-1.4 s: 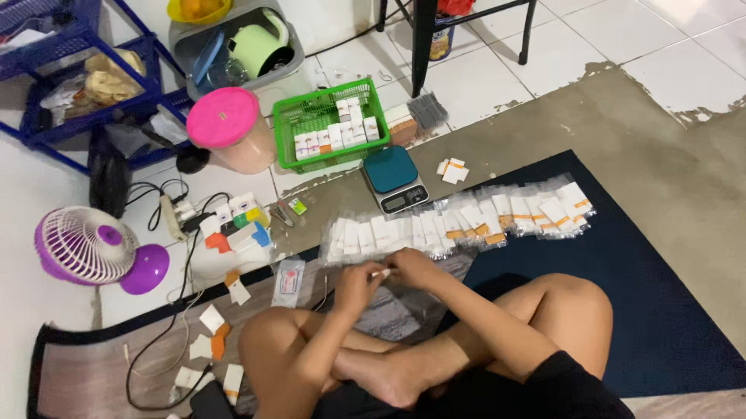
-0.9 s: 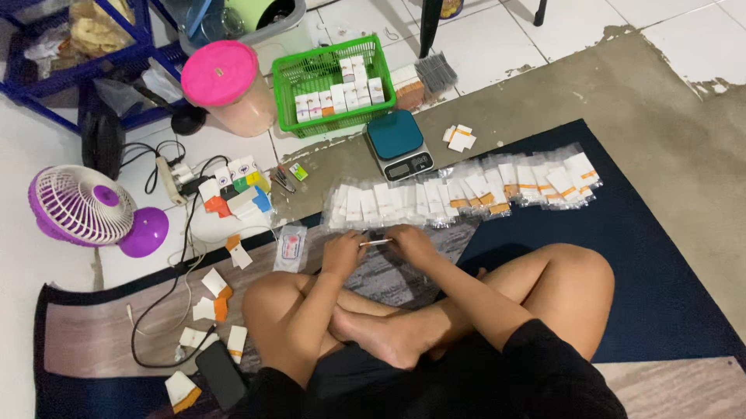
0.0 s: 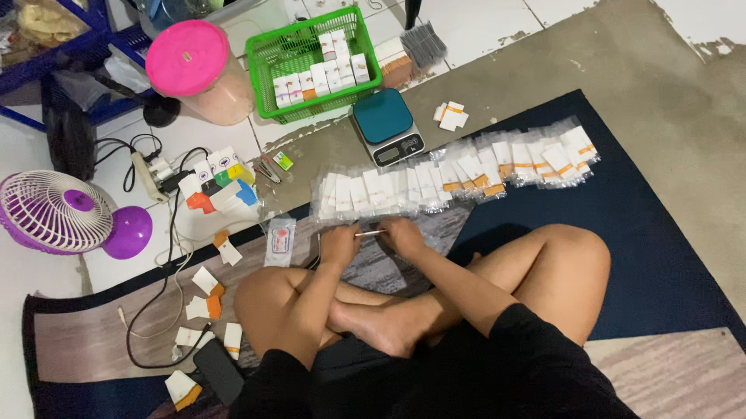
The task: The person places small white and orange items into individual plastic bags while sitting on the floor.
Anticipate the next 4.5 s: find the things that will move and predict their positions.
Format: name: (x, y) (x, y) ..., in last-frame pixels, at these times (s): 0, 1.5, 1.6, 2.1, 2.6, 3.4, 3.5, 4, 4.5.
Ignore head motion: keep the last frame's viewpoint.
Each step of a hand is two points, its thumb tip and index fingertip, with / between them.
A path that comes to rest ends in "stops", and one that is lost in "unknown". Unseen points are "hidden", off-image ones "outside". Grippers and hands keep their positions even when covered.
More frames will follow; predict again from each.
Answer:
white and orange paper packet: (369, 233) (437, 200) (427, 218) (414, 234) (414, 231) (445, 194) (444, 196) (436, 225) (427, 229)
small clear plastic bag: hidden (396, 213) (399, 203) (413, 209) (408, 204) (428, 201) (428, 203) (432, 227) (423, 231)
left hand: (359, 237)/(358, 236) (401, 210)/(385, 198) (405, 201)/(397, 194) (417, 199)/(414, 193) (403, 189)/(400, 185) (420, 200)/(412, 192) (418, 200)/(412, 193) (436, 215)/(438, 214) (418, 227)/(417, 220)
right hand: (381, 235)/(379, 230) (450, 201)/(450, 193) (441, 216)/(439, 207) (423, 229)/(421, 224) (425, 226)/(423, 218) (459, 195)/(458, 189) (459, 197)/(457, 191) (443, 221)/(438, 218) (438, 224)/(434, 218)

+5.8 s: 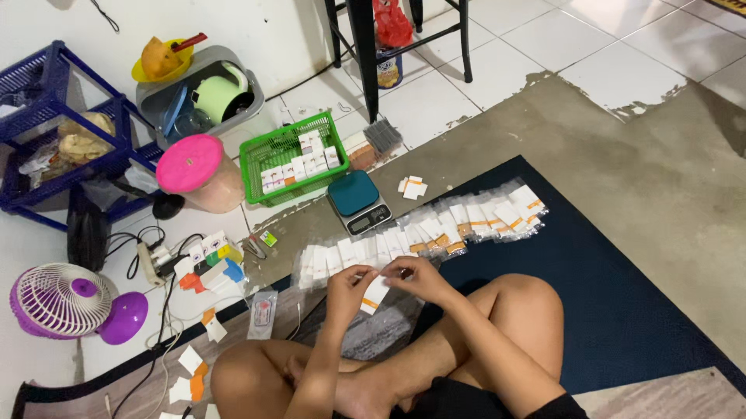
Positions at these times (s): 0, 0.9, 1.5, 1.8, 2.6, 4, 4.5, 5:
white and orange paper packet: (374, 294) (382, 276) (420, 233) (520, 205) (511, 204) (525, 201) stops
small clear plastic bag: (374, 292) (382, 274) (420, 233) (520, 204) (509, 202) (524, 199) stops
white and orange paper packet: (413, 187) (413, 187) (413, 187) (413, 187) (413, 187) (404, 183) (398, 198) (340, 281)
left hand: (377, 272)/(377, 271) (376, 278)/(372, 274) (400, 259)/(392, 245) (449, 340)/(436, 306) (451, 339)/(440, 314) (446, 322)/(436, 298) (446, 331)/(438, 311) (339, 292)/(336, 288)
right hand: (382, 283)/(380, 273) (392, 264)/(391, 260) (428, 233)/(430, 229) (518, 213)/(523, 204) (504, 202)/(510, 190) (414, 200)/(413, 180) (408, 206)/(414, 202) (346, 288)/(348, 280)

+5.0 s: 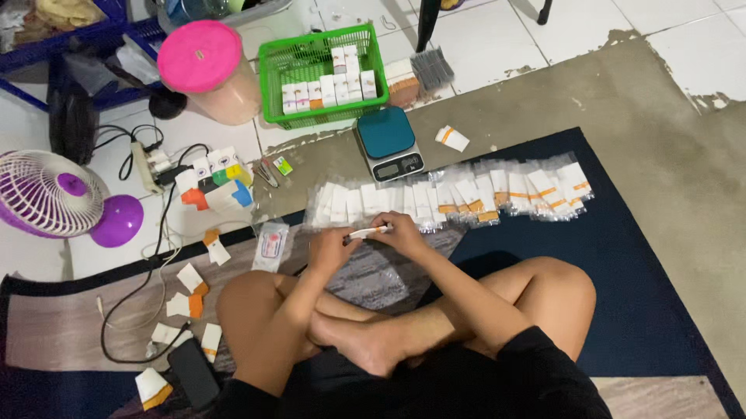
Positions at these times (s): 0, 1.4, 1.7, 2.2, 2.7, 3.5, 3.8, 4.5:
white and orange paper packet: (368, 232) (365, 245) (365, 241) (401, 198) (415, 180) (449, 173) (448, 173) (437, 184)
left hand: (359, 239)/(356, 234) (353, 251)/(353, 246) (355, 245)/(356, 242) (395, 205)/(391, 206) (416, 186)/(414, 186) (410, 235)/(401, 230) (391, 264)/(386, 245) (384, 240)/(385, 243)
right hand: (368, 237)/(371, 229) (374, 248)/(372, 244) (376, 241)/(375, 238) (394, 215)/(403, 187) (417, 196)/(418, 193) (455, 179)/(458, 177) (456, 179)/(459, 177) (447, 188)/(448, 187)

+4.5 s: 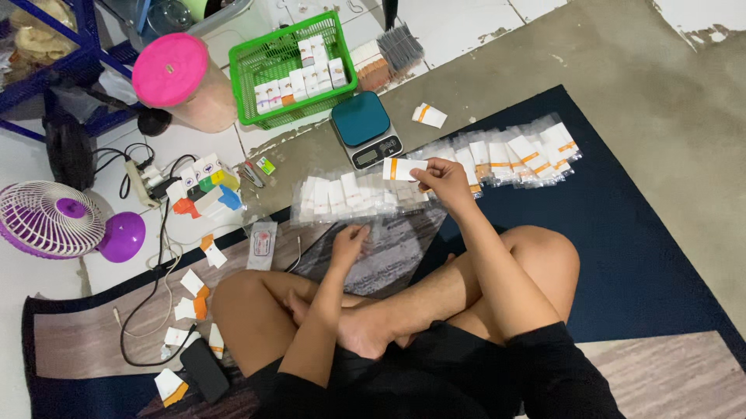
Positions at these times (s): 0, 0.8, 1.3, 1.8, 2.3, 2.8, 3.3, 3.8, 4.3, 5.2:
white and orange paper packet: (403, 170) (396, 179) (384, 189) (382, 194) (379, 209) (379, 214) (377, 225) (375, 217) (370, 229) (397, 206)
small clear plastic bag: (371, 240) (363, 227) (368, 227) (368, 226) (369, 229) (372, 233) (372, 233) (373, 221) (370, 226) (394, 201)
left hand: (367, 230)/(369, 233) (355, 206)/(362, 209) (361, 208)/(365, 209) (359, 213)/(362, 210) (365, 218)/(361, 212) (371, 224)/(367, 219) (374, 231)/(370, 220) (367, 216)/(362, 212) (368, 203)/(366, 200) (370, 187)/(370, 184)
right hand: (416, 172)/(418, 171) (407, 180)/(409, 177) (395, 189)/(396, 183) (396, 192)/(396, 185) (391, 206)/(392, 201) (390, 212)/(392, 209) (386, 223)/(387, 219) (384, 205)/(383, 198) (374, 218)/(372, 206) (393, 182)/(392, 175)

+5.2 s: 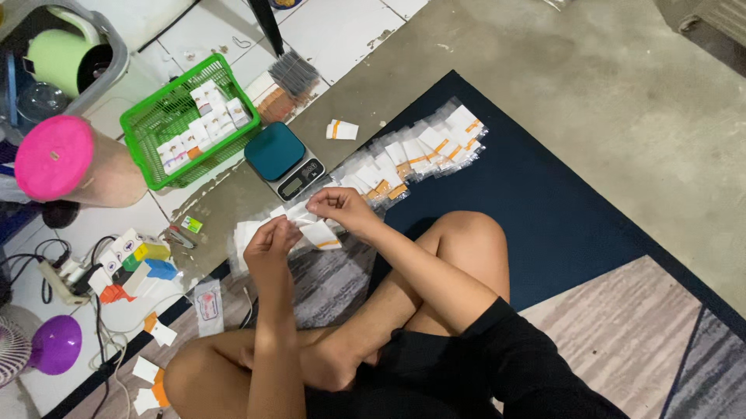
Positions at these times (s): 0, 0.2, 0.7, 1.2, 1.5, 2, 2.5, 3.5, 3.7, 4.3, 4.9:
white and orange paper packet: (319, 232) (324, 242) (316, 242) (309, 240) (308, 241) (319, 237) (324, 231) (311, 229) (314, 234) (318, 238) (322, 252)
small clear plastic bag: (315, 227) (319, 237) (312, 237) (305, 236) (305, 239) (316, 234) (320, 227) (309, 225) (311, 230) (315, 234) (313, 248)
left hand: (283, 222)/(286, 218) (288, 225)/(288, 222) (290, 231)/(288, 231) (287, 235)/(286, 234) (288, 235)/(286, 232) (305, 235)/(303, 232) (304, 227)/(304, 224) (301, 217)/(301, 214) (297, 215)/(302, 221) (305, 222)/(303, 217) (267, 224)/(270, 222)
right hand: (308, 209)/(306, 202) (310, 208)/(308, 206) (308, 223)/(307, 217) (304, 224)/(297, 211) (301, 225)/(298, 223) (306, 221)/(306, 215) (311, 207)/(310, 203) (307, 215)/(306, 212) (308, 211)/(306, 209) (308, 210)/(303, 204) (305, 233)/(306, 229)

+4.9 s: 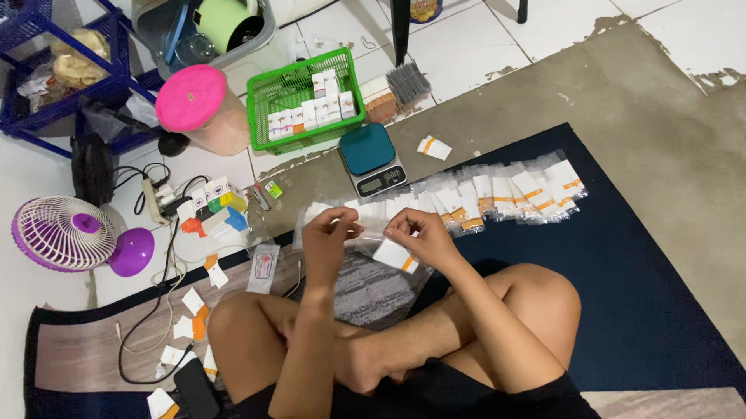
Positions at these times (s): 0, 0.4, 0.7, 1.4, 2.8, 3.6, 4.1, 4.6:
white and orange paper packet: (396, 256) (392, 254) (385, 249) (390, 252) (381, 235) (552, 201) (552, 194) (552, 194)
small clear plastic bag: (389, 249) (388, 249) (381, 245) (385, 248) (379, 233) (552, 201) (552, 194) (552, 194)
left hand: (358, 213)/(360, 213) (379, 225)/(374, 221) (370, 220)/(369, 217) (373, 228)/(373, 226) (362, 227)/(361, 230) (473, 415)/outside unknown
right hand: (386, 233)/(388, 230) (382, 234)/(385, 230) (380, 239)/(383, 235) (381, 240)/(382, 236) (388, 230)/(386, 219) (573, 202)/(572, 199) (553, 201)/(556, 193) (319, 249)/(318, 244)

